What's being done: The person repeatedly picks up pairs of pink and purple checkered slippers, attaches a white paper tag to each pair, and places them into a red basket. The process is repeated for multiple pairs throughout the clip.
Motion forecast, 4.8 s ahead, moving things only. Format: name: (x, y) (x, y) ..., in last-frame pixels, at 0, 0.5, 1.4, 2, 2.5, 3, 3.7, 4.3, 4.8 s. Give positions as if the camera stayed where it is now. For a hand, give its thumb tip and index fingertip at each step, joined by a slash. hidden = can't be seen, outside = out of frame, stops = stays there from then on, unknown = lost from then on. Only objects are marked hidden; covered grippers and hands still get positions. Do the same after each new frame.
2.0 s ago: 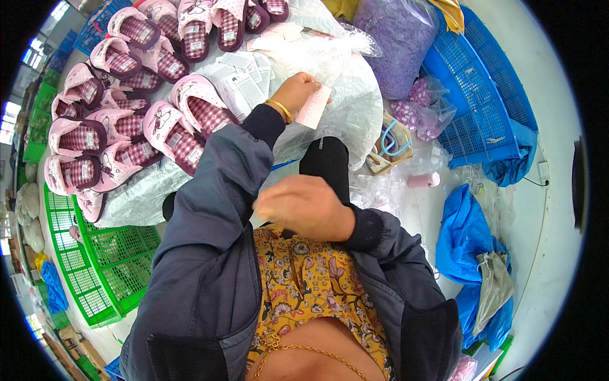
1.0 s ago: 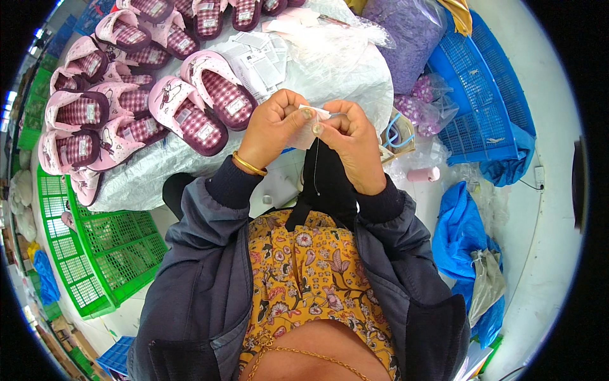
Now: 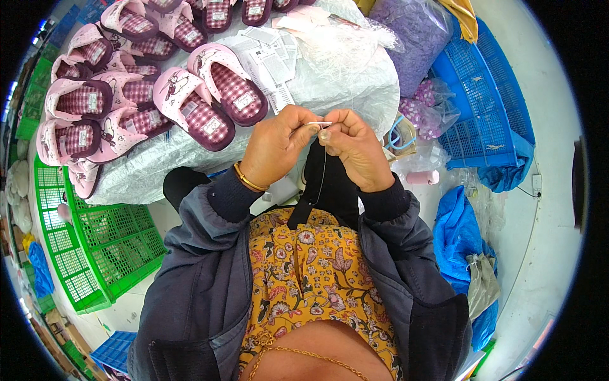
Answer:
pale pink paper tag: (319, 125) (317, 127) (308, 125) (311, 126) (311, 125) (311, 135) (295, 154) (299, 142) (305, 139)
thin clear plastic tag string: (324, 167) (321, 168) (316, 161) (315, 161) (314, 161) (314, 162) (299, 169) hidden hidden
left hand: (310, 129)/(309, 123) (308, 130)/(307, 126) (306, 129)/(303, 127) (308, 132)/(304, 128) (308, 131)/(306, 127) (310, 139)/(309, 129) (292, 142)/(292, 142) (276, 72)/(272, 57) (261, 51)/(252, 50)
right hand: (325, 135)/(325, 123) (321, 137)/(320, 126) (320, 137)/(323, 130) (320, 137)/(320, 132) (320, 137)/(320, 133) (320, 138)/(321, 132) (304, 158)/(306, 148) (306, 135)/(307, 124) (314, 131)/(313, 123)

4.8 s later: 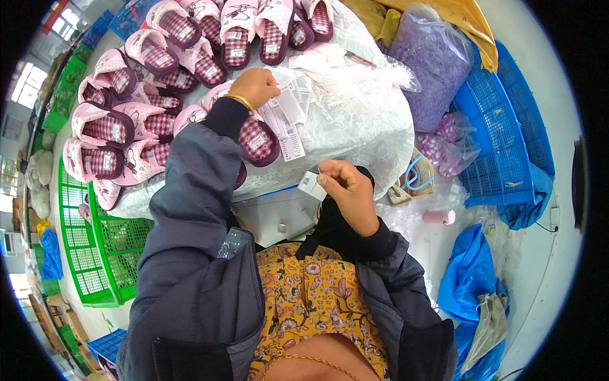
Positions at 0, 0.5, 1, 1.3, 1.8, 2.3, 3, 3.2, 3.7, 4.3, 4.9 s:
pale pink paper tag: (312, 186) hidden hidden hidden hidden hidden (314, 190) hidden hidden hidden (228, 201)
white printed label: (276, 88) (295, 134) (291, 163) (285, 187) (296, 182) (302, 178) (294, 177) (292, 179) (290, 192) (272, 204) (242, 211)
small white printed label: hidden hidden hidden hidden hidden (278, 88) (303, 127) (308, 138) (295, 174) (267, 177) (239, 181)
left hand: (277, 91)/(269, 89) (283, 135)/(281, 131) (282, 154)/(282, 149) (284, 164)/(284, 160) (286, 134)/(286, 125) (273, 101)/(268, 91) (290, 130)/(289, 128) (294, 142)/(294, 140) (291, 168)/(292, 167) (271, 185)/(266, 182) (214, 126)/(223, 114)
right hand: (321, 178)/(321, 171) (298, 145)/(308, 123) (296, 155)/(302, 143) (292, 177)/(296, 167) (302, 168)/(303, 158) (308, 168)/(308, 160) (304, 154)/(308, 138) (304, 155)/(304, 145) (298, 176)/(301, 169) (278, 192)/(278, 184) (252, 208)/(253, 202)

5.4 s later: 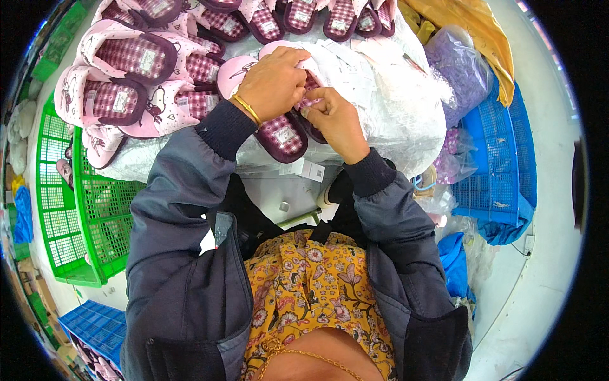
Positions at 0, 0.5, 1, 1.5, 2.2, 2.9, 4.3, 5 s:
pair of pink checkered slippers: (281, 110) (282, 111) (282, 110) (282, 109) (280, 96) stops
pale pink paper tag: (292, 169) (292, 170) (289, 170) (283, 167) hidden hidden (278, 163) (278, 163)
left hand: (299, 85)/(297, 83) (288, 90)/(296, 87) (289, 95)/(298, 90) (289, 85)/(293, 80) (266, 102)/(271, 97) (267, 103)/(275, 96) (268, 98)/(275, 94) (269, 88)/(273, 81)
right hand: (304, 110)/(311, 101) (301, 111)/(311, 98) (294, 104)/(307, 94) (296, 102)/(306, 96) (287, 114)/(290, 101) (290, 113)/(293, 100) (287, 108)/(290, 97) (283, 108)/(288, 96)

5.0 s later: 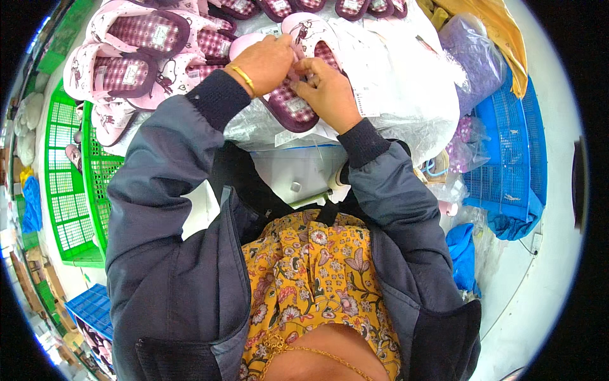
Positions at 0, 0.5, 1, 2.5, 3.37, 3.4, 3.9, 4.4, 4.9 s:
pair of pink checkered slippers: (295, 72) (298, 76) (296, 74) (286, 60) stops
pale pink paper tag: (288, 139) (288, 139) (328, 143) (315, 120) (312, 124) stops
white printed label: hidden hidden (344, 151) (332, 130) (327, 132) stops
left hand: (282, 63)/(285, 57) (279, 60)/(285, 51) (278, 60)/(280, 53) (310, 75)/(316, 77) (314, 93)/(320, 84) (313, 93)/(319, 84) (315, 95)/(318, 88) (307, 92)/(311, 86) (298, 87)/(306, 76)
right hand: (296, 83)/(301, 70) (311, 146)/(318, 125) (344, 126)/(343, 112) (331, 95)/(332, 86) (324, 101)/(330, 87) (324, 101)/(329, 86) (327, 102)/(329, 89) (322, 97)/(322, 89) (326, 97)/(330, 82)

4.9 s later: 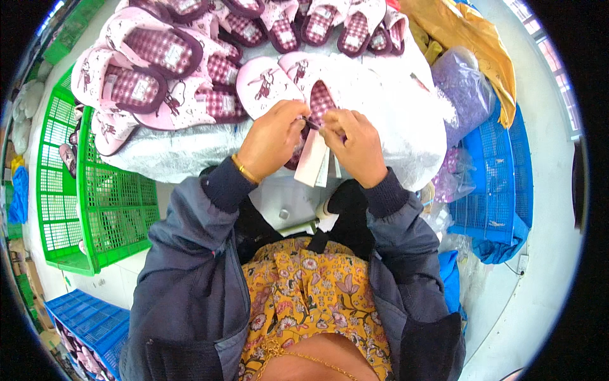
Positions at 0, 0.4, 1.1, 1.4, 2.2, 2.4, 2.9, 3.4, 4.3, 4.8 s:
pair of pink checkered slippers: (290, 95) (285, 100) outside hidden hidden hidden hidden hidden hidden hidden
pair of pink checkered slippers: (342, 22) (342, 22) (342, 22) (346, 13) (292, 106) (288, 107) (294, 107) stops
pale pink paper tag: (310, 158) (308, 158) outside hidden hidden hidden hidden hidden hidden hidden
white printed label: (324, 169) (325, 161) outside hidden hidden hidden hidden hidden hidden hidden
pale pink paper tag: hidden hidden hidden hidden hidden hidden hidden (392, 70) (388, 105) (414, 121)
left hand: (298, 121)/(306, 111) (257, 115)/(256, 111) (257, 120)/(254, 112) (259, 122)/(256, 114) (252, 111)/(247, 103) (245, 112)/(242, 104) (252, 110)/(248, 99) (270, 106)/(269, 94) (362, 104)/(363, 101) (415, 106)/(415, 110)
right hand: (323, 132)/(329, 118) (295, 100)/(299, 80) outside (337, 20)/outside (292, 101)/(304, 77) (297, 115)/(310, 81) (407, 59)/(399, 70) (393, 76)/(401, 70) (403, 106)/(398, 102) (399, 179)/(401, 172)

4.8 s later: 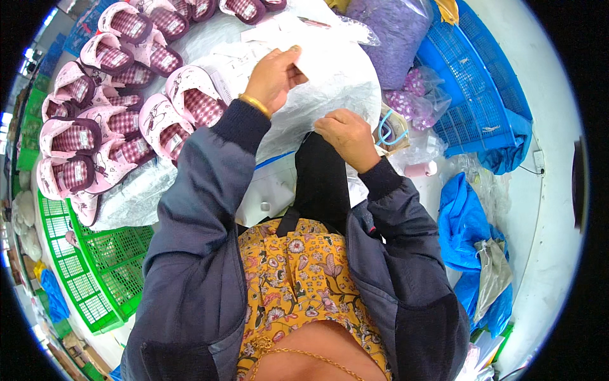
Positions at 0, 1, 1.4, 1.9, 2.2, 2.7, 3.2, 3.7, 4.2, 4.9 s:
pale pink paper tag: (306, 65) (311, 134) (315, 136) (302, 155) (296, 151) (286, 177) (285, 173) (288, 194) hidden hidden
thin clear plastic tag string: hidden (330, 183) (330, 189) (326, 197) (319, 178) hidden hidden hidden hidden hidden
long white printed label: (250, 108) (250, 108) (250, 108) (250, 108) (250, 108) (250, 108) (250, 105) (280, 145) (268, 155) (272, 175)
left hand: (296, 50)/(303, 53) (307, 134)/(308, 126) (308, 143)/(310, 134) (301, 151)/(302, 155) (291, 152)/(287, 153) (286, 152)/(280, 151) (262, 141)/(262, 128) (279, 205)/(283, 192) (265, 167)/(266, 159) (276, 170)/(272, 161)
right hand: (322, 131)/(319, 123) (322, 140)/(326, 117) (319, 146)/(320, 134) (308, 162)/(311, 156) (303, 157)/(306, 137) (295, 156)/(290, 144) (294, 150)/(296, 146) (285, 143)/(283, 145) (288, 151)/(291, 147) (287, 160)/(288, 152)

